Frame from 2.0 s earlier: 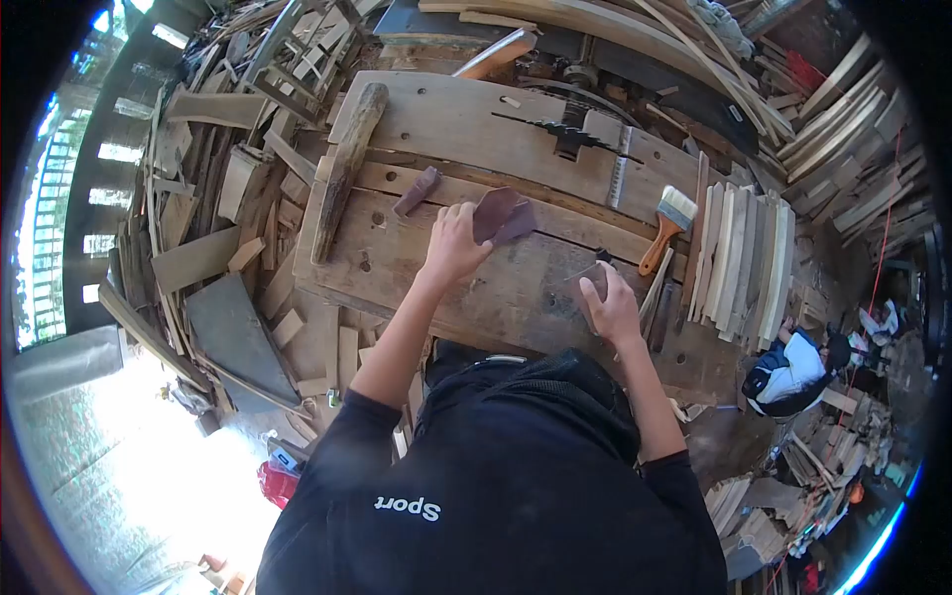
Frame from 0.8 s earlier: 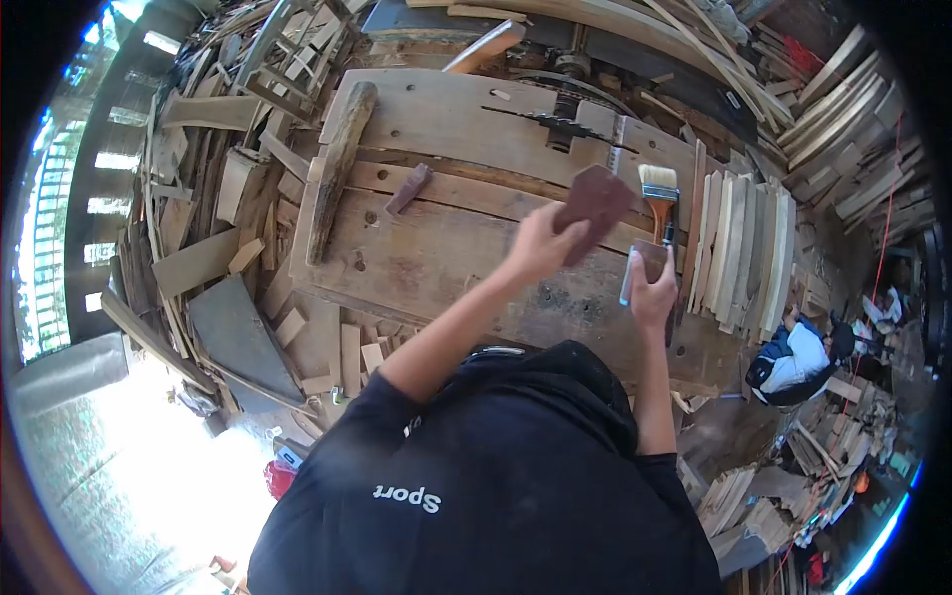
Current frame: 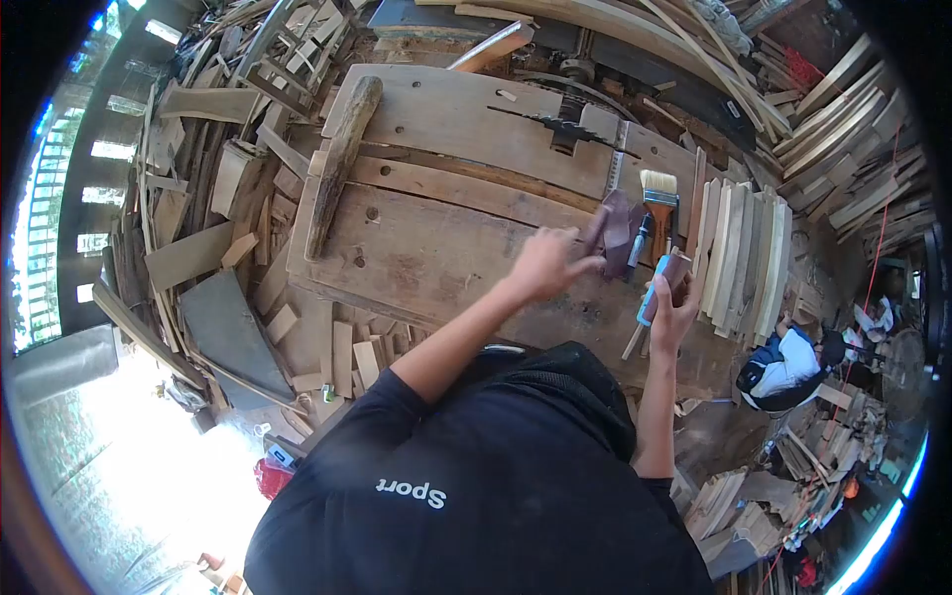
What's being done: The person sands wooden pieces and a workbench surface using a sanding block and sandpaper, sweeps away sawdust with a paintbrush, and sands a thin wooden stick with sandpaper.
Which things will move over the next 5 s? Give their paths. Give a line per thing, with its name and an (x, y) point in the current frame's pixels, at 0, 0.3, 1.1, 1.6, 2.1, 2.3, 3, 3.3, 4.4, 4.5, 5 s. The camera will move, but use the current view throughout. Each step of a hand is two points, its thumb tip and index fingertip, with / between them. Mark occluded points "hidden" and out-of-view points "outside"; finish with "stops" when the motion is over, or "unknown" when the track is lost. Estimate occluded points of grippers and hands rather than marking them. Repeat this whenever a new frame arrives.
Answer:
rough thick wooden stick: (339, 164) (339, 164) (339, 154) (254, 208) (239, 346) (263, 359) (248, 294) (247, 268) (321, 178) (344, 196) (369, 252)
blue sanding block: (654, 290) (607, 288) (558, 291) (441, 244) (249, 237) (397, 217) (297, 207) (448, 173) (376, 183) (464, 164) (297, 141)
folded brown sandpaper: (672, 278) (624, 270) (572, 294) (453, 250) (256, 228) (408, 211) (304, 199) (458, 176) (385, 183) (477, 168) (305, 139)
left hand: (590, 261)/(574, 233) (459, 234)/(447, 212) (343, 190)/(316, 183) (260, 228)/(264, 241) (247, 344)/(259, 356) (272, 349)/(278, 362) (263, 307)/(264, 313) (261, 292)/(259, 296) (302, 237)/(296, 225) (304, 245)/(302, 227) (313, 271)/(324, 239)
right hand: (659, 275)/(671, 266) (614, 269)/(609, 266) (557, 289)/(588, 277) (435, 239)/(463, 234) (250, 240)/(256, 218) (399, 202)/(413, 188) (299, 210)/(307, 184) (447, 170)/(473, 166) (377, 201)/(383, 164) (457, 169)/(498, 154) (304, 156)/(312, 131)

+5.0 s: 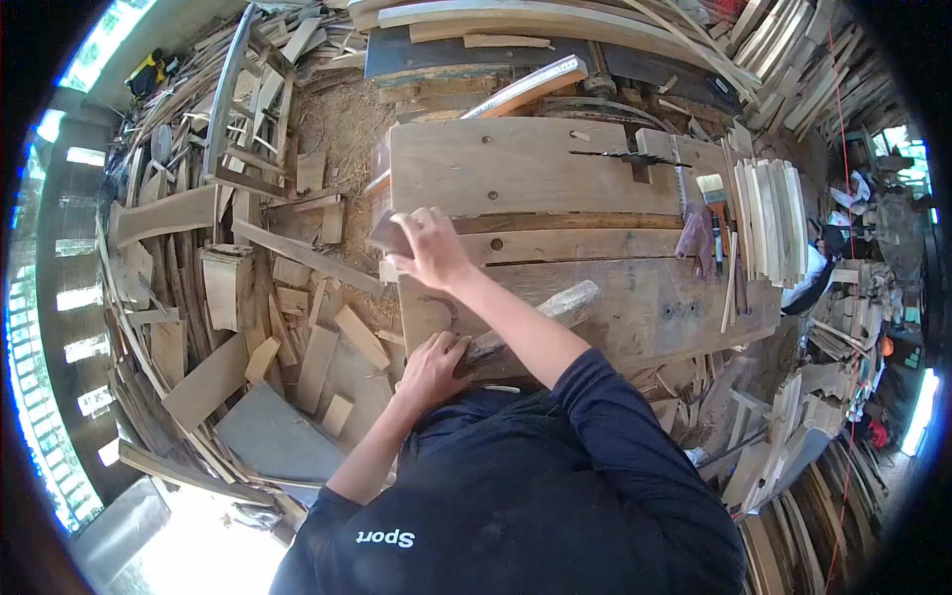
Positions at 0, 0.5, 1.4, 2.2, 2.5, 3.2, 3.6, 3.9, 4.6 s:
blue sanding block: (382, 238) (427, 189) (551, 120) (343, 211) (459, 123) (505, 262) (580, 277) (645, 225) (680, 222)
folded brown sandpaper: (393, 234) (438, 187) (561, 121) (351, 203) (470, 120) (520, 258) (630, 288) (685, 310) (687, 305)
left hand: (469, 377)/(469, 340) (484, 371)/(486, 335) (480, 362)/(487, 323) (480, 358)/(485, 325) (478, 360)/(484, 324) (508, 311)/(492, 253) (567, 306)/(565, 277) (633, 239)/(633, 218) (680, 234)/(673, 213)
right hand: (397, 254)/(401, 223) (426, 210)/(436, 200) (540, 127)/(560, 118) (360, 214)/(361, 193) (458, 135)/(476, 111) (515, 253)/(528, 229) (635, 279)/(633, 264) (681, 304)/(686, 305) (677, 300)/(689, 301)

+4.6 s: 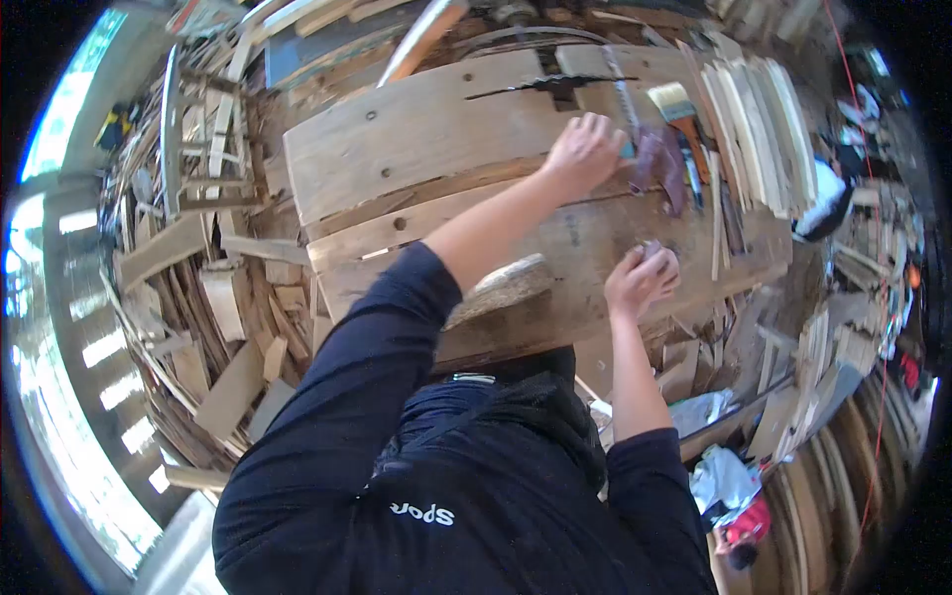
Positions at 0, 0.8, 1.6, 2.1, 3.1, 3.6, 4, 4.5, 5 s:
rough thick wooden stick: (479, 297) (479, 297) (479, 297) (479, 297) (479, 297) (479, 297) (479, 297) (459, 287) (606, 182)
blue sanding block: (625, 150) (302, 235) (531, 165) (260, 275) (285, 217) (288, 214) (274, 287) (346, 367) (380, 311)
folded brown sandpaper: (653, 253) (655, 251) (657, 253) (655, 250) (652, 250) (657, 248) (635, 237) (484, 272) hidden
left hand: (627, 165)/(613, 140) (301, 248)/(289, 237) (531, 179)/(521, 159) (260, 283)/(259, 272) (317, 221)/(299, 233) (297, 207)/(292, 207) (256, 287)/(265, 288) (326, 367)/(333, 365) (379, 305)/(369, 311)
right hand: (638, 248)/(657, 247) (639, 248)/(663, 247) (638, 248)/(665, 247) (638, 245)/(664, 246) (637, 241)/(665, 242) (638, 243)/(665, 245) (625, 235)/(631, 227) (448, 330)/(434, 302) (589, 223)/(615, 202)

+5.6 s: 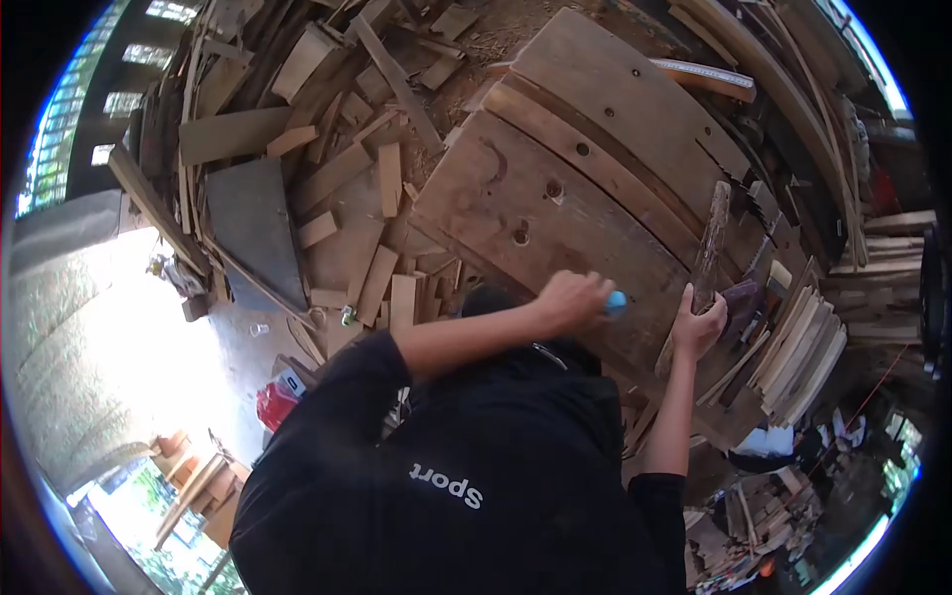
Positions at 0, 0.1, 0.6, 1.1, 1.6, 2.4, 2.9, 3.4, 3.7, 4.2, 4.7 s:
blue sanding block: (613, 302) (478, 190) (537, 245) (642, 390) (651, 387) (376, 224) (554, 325) (480, 265) (293, 153) (533, 304) (379, 187)
left hand: (604, 303)/(590, 277) (507, 214)/(490, 195) (548, 268)/(518, 258) (628, 410)/(650, 394) (644, 398)/(656, 391) (381, 246)/(365, 234) (540, 333)/(557, 323) (450, 264)/(475, 253) (290, 158)/(286, 147) (507, 304)/(524, 291) (347, 191)/(350, 181)

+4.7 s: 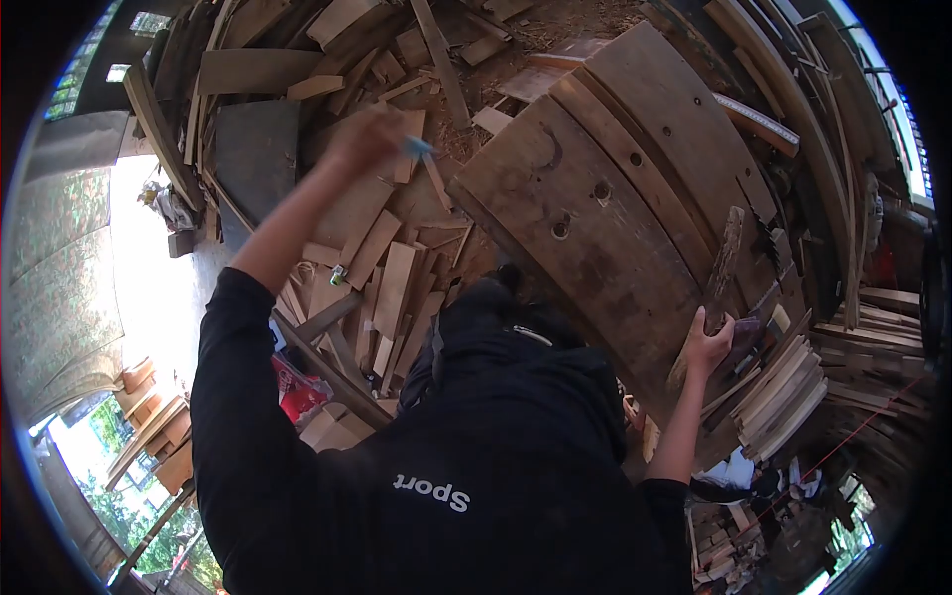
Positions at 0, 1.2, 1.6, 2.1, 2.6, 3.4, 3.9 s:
blue sanding block: (415, 149) (584, 106) (629, 149) (574, 199) (607, 271) (597, 267) (597, 267)
folded brown sandpaper: hidden hidden hidden hidden hidden (589, 202) (550, 150)
thin pale wooden stick: (729, 397) (729, 397) (729, 397) (729, 397) (729, 397) (728, 397) (765, 325)
left hand: (383, 145)/(389, 136) (607, 101)/(580, 93) (651, 160)/(629, 138) (612, 192)/(586, 187) (642, 270)/(644, 245) (575, 198)/(559, 197) (540, 158)/(527, 148)
right hand: (703, 307)/(722, 312) (707, 310)/(726, 314) (707, 312)/(725, 317) (712, 311)/(727, 317) (736, 316)/(736, 312) (728, 400)/(731, 408) (753, 357)/(756, 353)

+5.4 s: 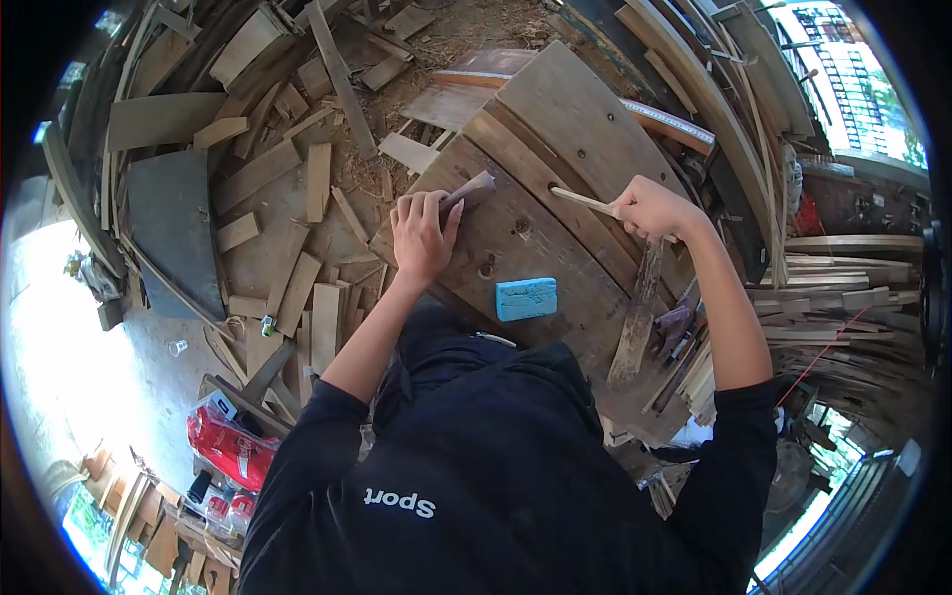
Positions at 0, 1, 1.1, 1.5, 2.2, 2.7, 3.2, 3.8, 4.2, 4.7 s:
thin pale wooden stick: (591, 204) (572, 202) (575, 199) (590, 202) (579, 206) (587, 203) (637, 261) (623, 255) stops
left hand: (460, 206)/(445, 196) (460, 207)/(446, 197) (460, 210)/(445, 198) (457, 206)/(444, 197) (459, 208)/(444, 199) (458, 207)/(444, 198) (464, 206)/(449, 197) (464, 202)/(446, 198) (468, 207)/(454, 187) (621, 244)/(634, 238)
right hand: (616, 215)/(619, 227) (586, 227)/(584, 226) (594, 205)/(593, 204) (621, 218)/(617, 222) (598, 230)/(600, 230) (615, 218)/(613, 223) (618, 303)/(635, 277) (602, 293)/(617, 277) stops

